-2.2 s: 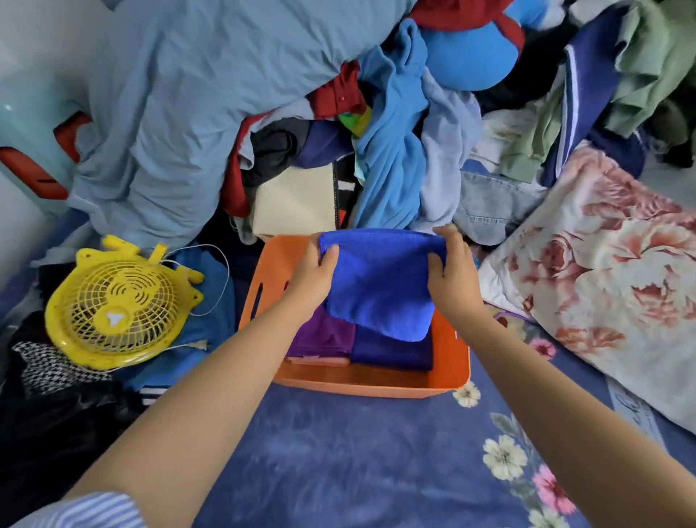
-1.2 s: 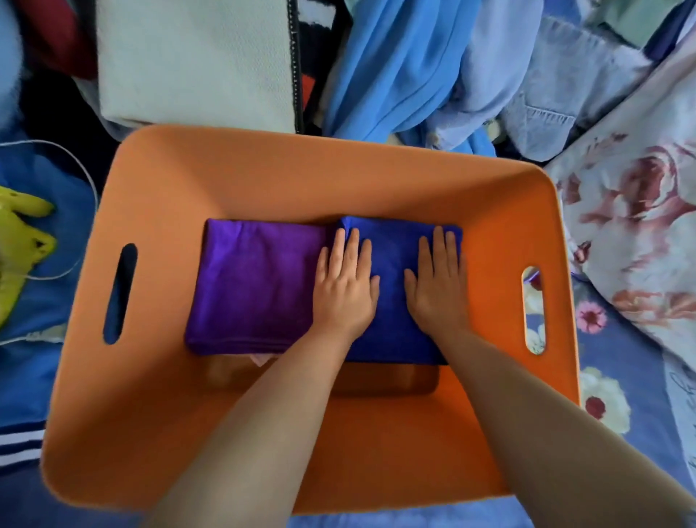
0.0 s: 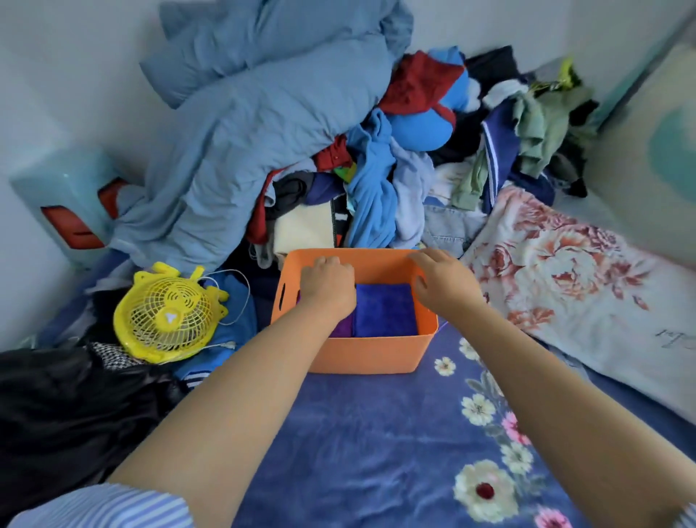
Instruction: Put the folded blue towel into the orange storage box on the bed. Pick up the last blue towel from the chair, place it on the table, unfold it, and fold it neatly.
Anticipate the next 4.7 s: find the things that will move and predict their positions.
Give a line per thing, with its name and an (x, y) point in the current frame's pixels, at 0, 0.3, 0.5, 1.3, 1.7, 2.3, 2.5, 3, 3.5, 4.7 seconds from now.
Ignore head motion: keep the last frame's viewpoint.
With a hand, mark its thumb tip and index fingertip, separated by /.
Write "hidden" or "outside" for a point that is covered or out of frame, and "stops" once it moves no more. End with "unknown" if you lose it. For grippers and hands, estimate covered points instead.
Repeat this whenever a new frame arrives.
left hand: (344, 278)/(341, 271) (422, 353)/(422, 322) outside unknown
right hand: (419, 272)/(409, 252) (546, 375)/(530, 323) outside unknown

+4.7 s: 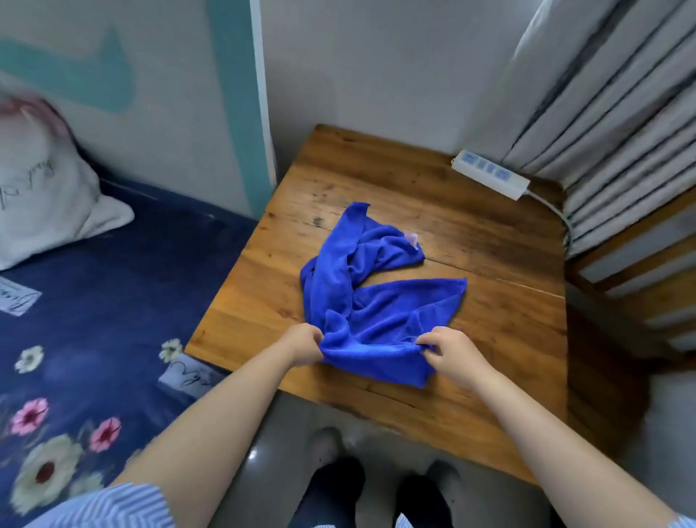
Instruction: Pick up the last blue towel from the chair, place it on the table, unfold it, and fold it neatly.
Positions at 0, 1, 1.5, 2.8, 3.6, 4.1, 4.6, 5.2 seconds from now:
blue towel with white tag: (364, 303) (361, 322) (359, 329) (375, 321) (410, 304) (408, 97) (385, 264) (388, 266)
left hand: (317, 355)/(321, 357) (337, 334)/(336, 324) (287, 348)/(291, 360) (290, 313)/(294, 322) (296, 206)/(309, 210) (274, 37)/(285, 37) (305, 299)/(297, 295) (341, 229)/(337, 239)
right hand: (423, 348)/(411, 342) (404, 310)/(392, 308) (429, 365)/(427, 370) (424, 341)/(427, 337) (481, 209)/(474, 210) (558, 65)/(563, 63) (467, 327)/(468, 326) (448, 243)/(449, 243)

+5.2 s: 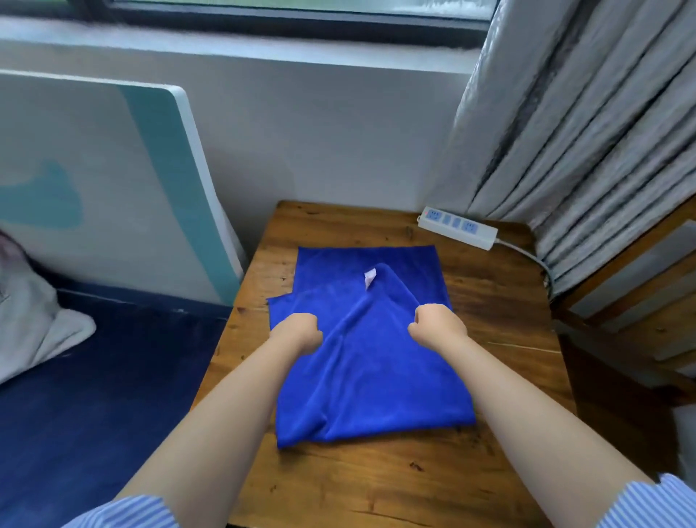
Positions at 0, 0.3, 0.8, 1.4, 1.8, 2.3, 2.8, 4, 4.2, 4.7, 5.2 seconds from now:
blue towel with white tag: (370, 348) (369, 335) (367, 340) (373, 316) (373, 317) (371, 315) (370, 313) (373, 312) (373, 313) (360, 193) (327, 316)
left hand: (310, 329)/(308, 340) (313, 287)/(313, 281) (299, 296)/(301, 292) (326, 233)/(325, 236) (317, 249)/(313, 251) (311, 249)/(310, 255) (306, 246)/(301, 247) (304, 241)/(301, 239) (304, 233)/(300, 234) (238, 166)/(244, 162) (198, 180)/(213, 183)
right hand: (425, 326)/(426, 330) (407, 280)/(409, 284) (389, 279)/(382, 277) (436, 240)/(430, 240) (428, 247)/(427, 250) (422, 253)/(421, 256) (411, 257)/(415, 258) (429, 240)/(425, 240) (435, 231)/(430, 237) (487, 171)/(489, 172) (482, 197)/(476, 192)

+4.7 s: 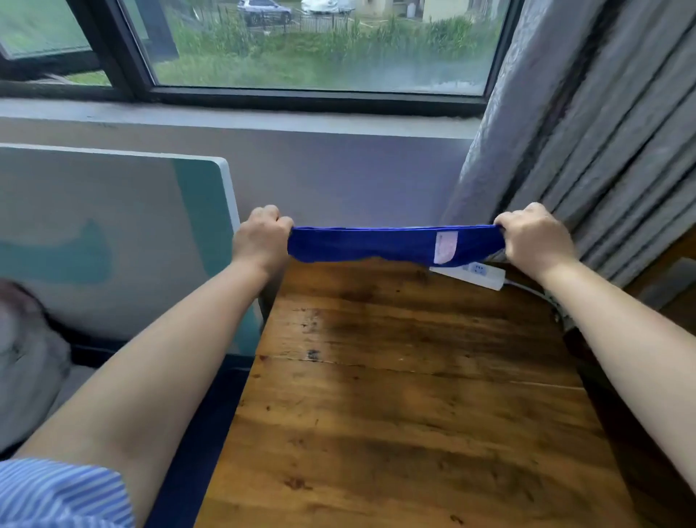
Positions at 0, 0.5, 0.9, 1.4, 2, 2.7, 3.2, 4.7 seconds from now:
blue towel with white tag: (391, 245) (369, 361) (371, 308) (374, 432) (383, 453) (384, 450) (385, 442) (408, 460)
left hand: (280, 224)/(283, 220) (249, 239)/(257, 240) (256, 238)/(263, 235) (262, 448)/(266, 443) (304, 380)/(304, 388) (308, 376)/(303, 377) (345, 431)/(334, 412) (466, 403)/(474, 403)
right hand: (504, 223)/(504, 223) (505, 246)/(497, 241) (510, 247)/(500, 241) (494, 457)/(493, 457) (495, 421)/(486, 428) (470, 404)/(471, 400) (371, 464)/(375, 442) (488, 502)/(489, 501)

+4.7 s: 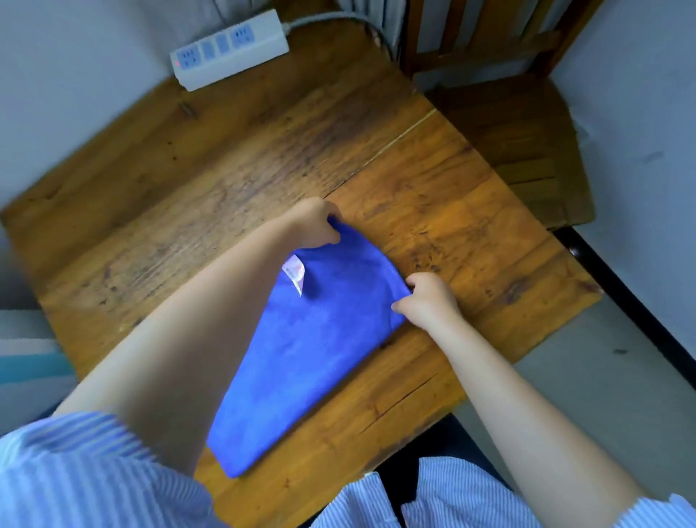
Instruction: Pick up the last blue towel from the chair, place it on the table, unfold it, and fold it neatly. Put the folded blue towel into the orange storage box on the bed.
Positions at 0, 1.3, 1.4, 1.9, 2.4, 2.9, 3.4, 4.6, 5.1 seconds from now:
blue towel with white tag: (310, 337) (325, 321) (326, 319) (316, 329) (316, 329) (315, 337) outside hidden outside
left hand: (329, 233)/(340, 222) (262, 357)/(272, 344) (259, 366)/(267, 351) (301, 286)/(294, 254) (290, 313)/(255, 280) (275, 366)/(258, 370) outside unknown
right hand: (400, 304)/(402, 300) (392, 376)/(384, 378) (404, 384)/(388, 378) (336, 289)/(343, 251) (379, 302)/(399, 269) (285, 281)/(285, 269) (154, 462)/(120, 488) unknown

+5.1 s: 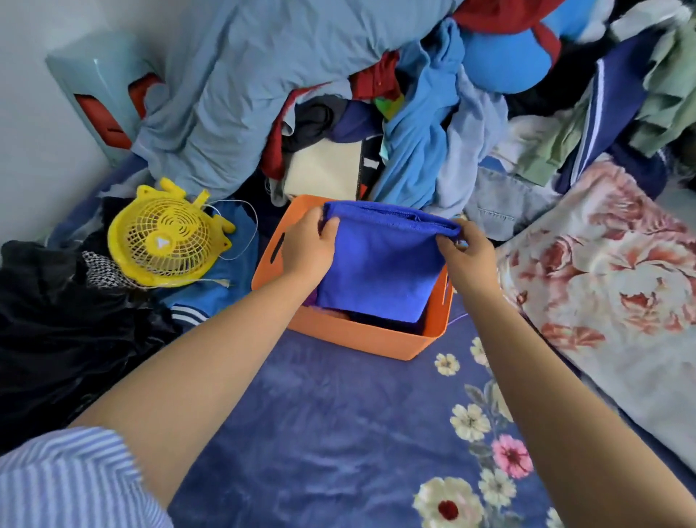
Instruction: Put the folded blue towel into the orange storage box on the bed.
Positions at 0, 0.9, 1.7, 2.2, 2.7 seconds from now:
blue towel with white tag: (381, 261) (391, 288) (329, 275) (332, 281) (332, 268)
left hand: (329, 215)/(328, 217) (370, 255)/(362, 254) (306, 244)/(304, 226) (331, 275)/(328, 255) (330, 273)/(332, 256)
right hand: (440, 235)/(436, 221) (425, 272)/(438, 254) (352, 257)/(357, 251) (349, 266)/(356, 250) (349, 278)/(349, 268)

